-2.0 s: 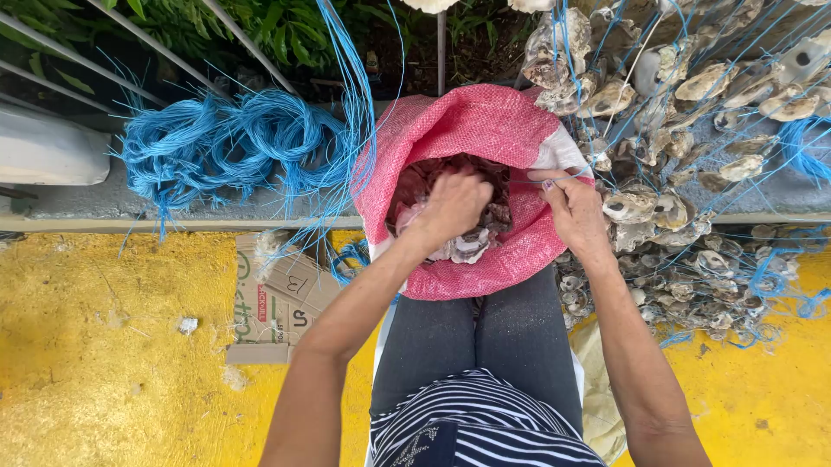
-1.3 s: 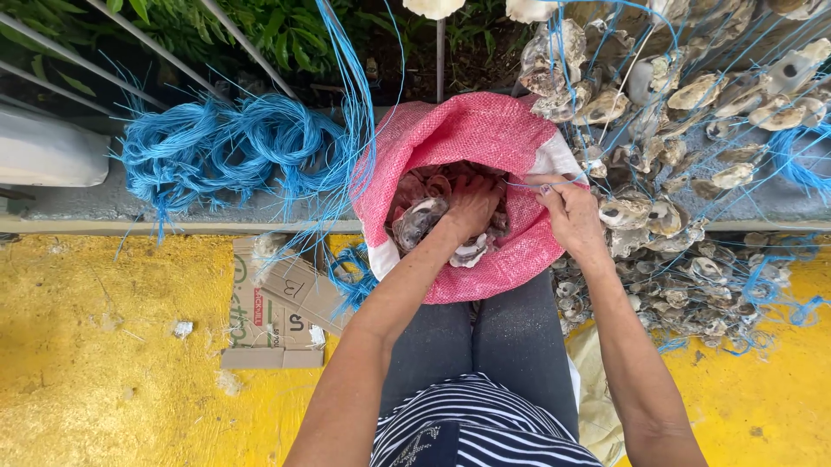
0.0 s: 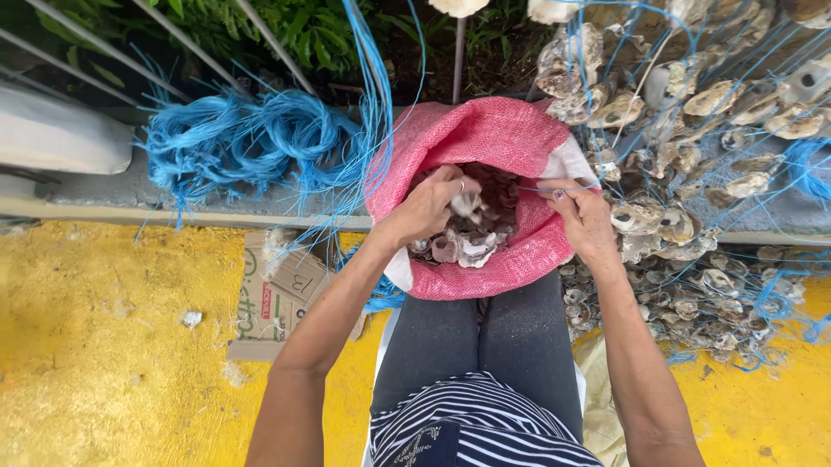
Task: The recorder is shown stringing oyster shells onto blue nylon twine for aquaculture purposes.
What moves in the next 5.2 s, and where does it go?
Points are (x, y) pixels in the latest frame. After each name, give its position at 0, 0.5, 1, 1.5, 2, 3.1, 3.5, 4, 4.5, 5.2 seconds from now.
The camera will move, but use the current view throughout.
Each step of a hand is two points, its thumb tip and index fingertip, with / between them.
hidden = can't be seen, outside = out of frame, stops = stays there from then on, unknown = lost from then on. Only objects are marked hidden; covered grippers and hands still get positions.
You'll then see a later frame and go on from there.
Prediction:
blue twine strand strung with shells: (561, 192) (571, 208) (567, 230) (574, 231) (566, 232) (568, 232) (591, 248) (590, 211) (445, 131) (465, 124)
small white oyster shell: (465, 204) (459, 214) (479, 218) (489, 211) (498, 212) (503, 220) (493, 243) (482, 251) (451, 221) (467, 200)
left hand: (442, 206)/(476, 188) (464, 219)/(464, 213) (471, 249)/(482, 226) (479, 212)/(482, 189) (486, 216)/(489, 197) (494, 222)/(496, 207) (492, 241)/(501, 223) (480, 241)/(490, 235) (437, 210)/(462, 211) (458, 186)/(469, 184)
right hand: (559, 192)/(542, 187) (569, 209)/(552, 201) (562, 231)/(547, 228) (565, 231)/(547, 225) (552, 232)/(537, 224) (557, 230)/(541, 223) (510, 251)/(496, 226) (493, 257)/(478, 217) (514, 204)/(510, 194) (512, 216)/(506, 189)

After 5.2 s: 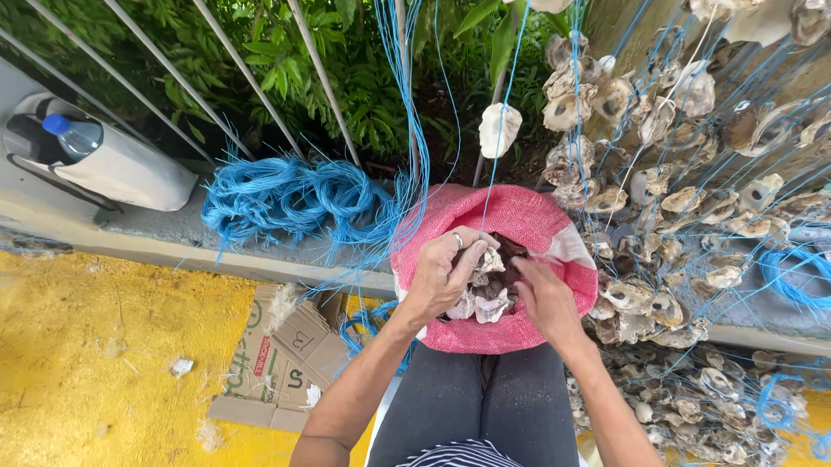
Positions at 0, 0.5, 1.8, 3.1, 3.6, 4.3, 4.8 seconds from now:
blue twine strand strung with shells: (488, 201) (485, 195) (530, 189) (517, 209) (525, 208) (574, 282) (565, 280)
small white oyster shell: (488, 257) (493, 260) (508, 253) (516, 250) (523, 251) (562, 235) (547, 232)
left hand: (482, 244)/(491, 244) (485, 246)/(482, 228) (511, 243)/(506, 232) (507, 249)/(519, 229) (525, 246)/(526, 236) (512, 273)/(515, 269) (513, 279)/(523, 270)
right hand: (520, 283)/(516, 260) (543, 229)/(529, 223) (524, 237)/(523, 228) (499, 339)/(483, 329) (510, 346)/(501, 341) (583, 330)/(570, 322) (583, 332)/(573, 322)

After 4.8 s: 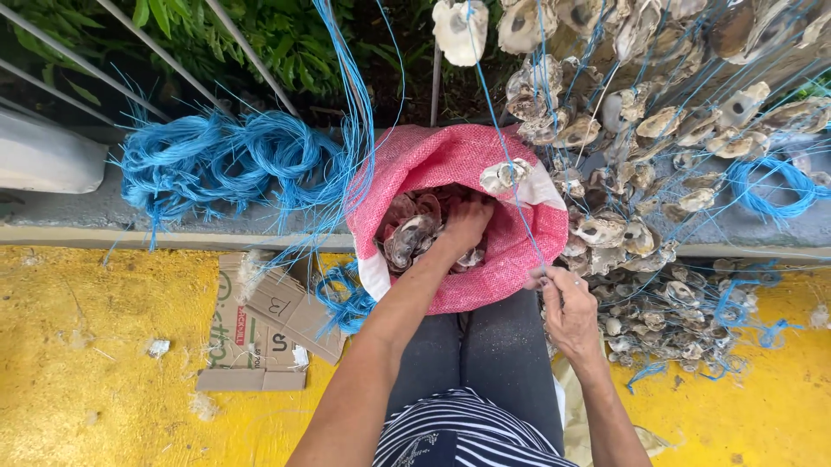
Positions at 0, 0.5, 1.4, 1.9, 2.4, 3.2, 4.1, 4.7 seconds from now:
blue twine strand strung with shells: (526, 227) (514, 204) (473, 185) (507, 202) (519, 225) (532, 222) (497, 157) (509, 174)
small white oyster shell: (504, 175) (474, 140) (436, 122) (492, 143) (492, 160) (479, 143) (446, 109) (457, 124)
greenish oval oyster shell: hidden (452, 227) (463, 243) (452, 233) (413, 217) hidden hidden hidden
left hand: (476, 223)/(486, 213) (459, 246)/(465, 213) (456, 238)/(458, 234) (447, 229)/(441, 233) (414, 239)/(417, 223) (436, 230)/(437, 222) (468, 176)/(472, 172) (512, 220)/(516, 202)
right hand: (547, 281)/(536, 271) (519, 252)/(515, 241) (481, 228)/(473, 224) (511, 258)/(498, 253) (527, 277)/(516, 272) (538, 275)/(530, 270) (512, 202)/(501, 204) (538, 212)/(528, 215)

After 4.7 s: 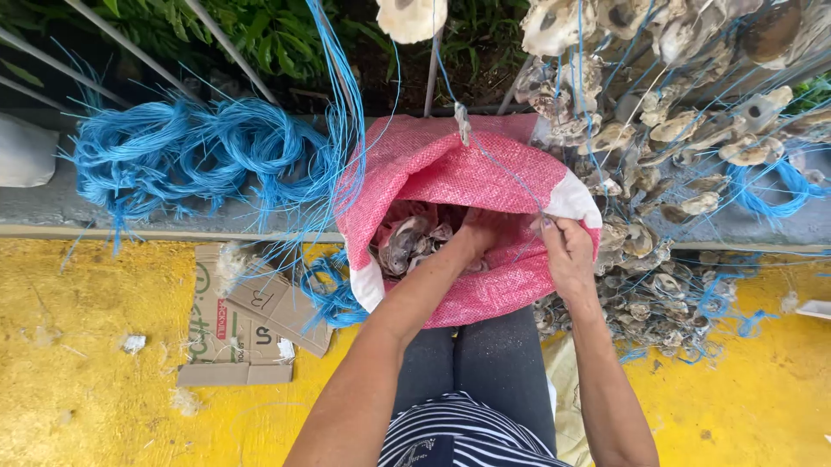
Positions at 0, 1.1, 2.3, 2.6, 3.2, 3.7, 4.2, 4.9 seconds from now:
blue twine strand strung with shells: (517, 179) (506, 164) (501, 162) (499, 161) (503, 163) stops
small white oyster shell: (462, 123) (438, 106) (435, 103) (437, 101) (441, 100) (449, 97) stops
left hand: (512, 220)/(516, 201) (411, 221)/(418, 202) (405, 203)/(420, 190) (416, 200)/(427, 188) (407, 194)/(413, 189) (455, 241)/(456, 229) (414, 200)/(416, 193) (443, 273)/(448, 277)

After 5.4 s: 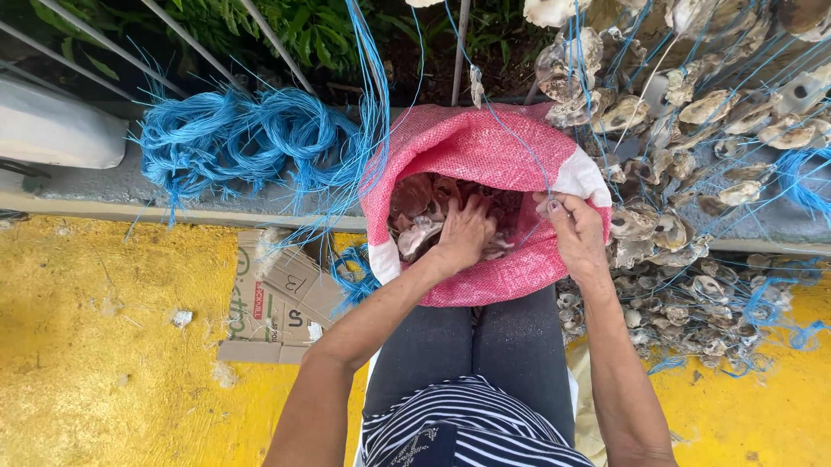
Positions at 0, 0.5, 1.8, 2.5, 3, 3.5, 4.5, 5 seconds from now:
blue twine strand strung with shells: (527, 150) (528, 150) (577, 160) (556, 197) (482, 202) (473, 207) (473, 211) (485, 220)
small white oyster shell: (476, 86) (472, 86) (501, 107) (487, 120) (472, 108) (467, 167) (472, 171) (481, 177)
white oyster shell with dark center: hidden (495, 214) (488, 243) (487, 260) (468, 281) (467, 295) (476, 292) (492, 308)
left hand: (482, 246)/(483, 226) (492, 213)/(492, 196) (479, 245)/(486, 219) (483, 255)/(496, 232) (471, 261)/(479, 262) (477, 274)/(480, 274) (479, 269)/(485, 273) (492, 280)/(497, 284)
right hand: (553, 204)/(541, 204) (553, 205)/(540, 206) (583, 233)/(583, 226) (540, 257)/(543, 251) (489, 275)/(477, 250) (495, 236)/(488, 232) (527, 343)/(510, 325) (523, 262)/(512, 256)

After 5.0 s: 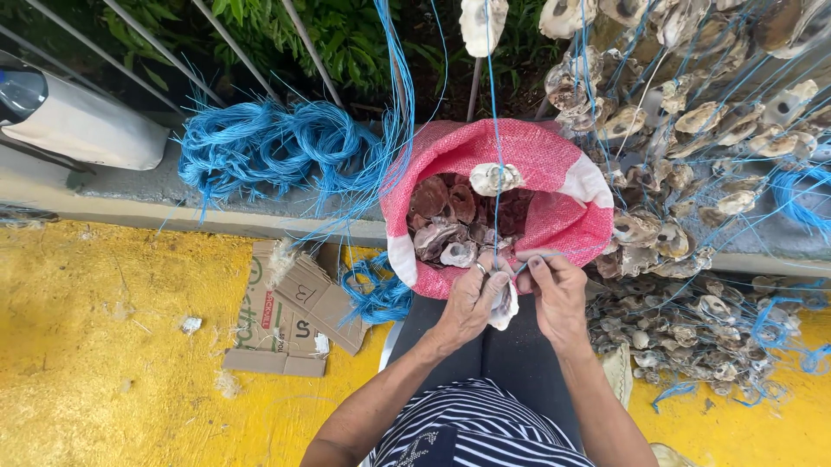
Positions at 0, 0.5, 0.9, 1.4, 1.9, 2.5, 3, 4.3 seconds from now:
blue twine strand strung with shells: (497, 218) (508, 220) (527, 219) (519, 225) (542, 242) (565, 250) (574, 250) (579, 231)
small white oyster shell: (495, 178) (508, 187) (532, 187) (517, 186) (540, 207) (570, 210) (570, 203) (580, 194)
white oyster shell with dark center: (503, 301) (498, 297) (495, 295) (504, 307) (515, 313) (539, 283) (561, 268) (583, 292)
left hand: (503, 274)/(508, 278) (497, 279)/(496, 266) (496, 268)/(493, 254) (513, 277)/(522, 283) (533, 287)/(540, 274) (529, 283)/(546, 263) (552, 268)/(568, 244) (591, 237)/(621, 228)
right hand: (532, 260)/(522, 255) (507, 270)/(488, 244) (516, 263)/(506, 245) (526, 280)/(523, 259) (538, 288)/(541, 276) (575, 310)/(579, 301) (586, 317)/(584, 308) (590, 325)/(582, 322)

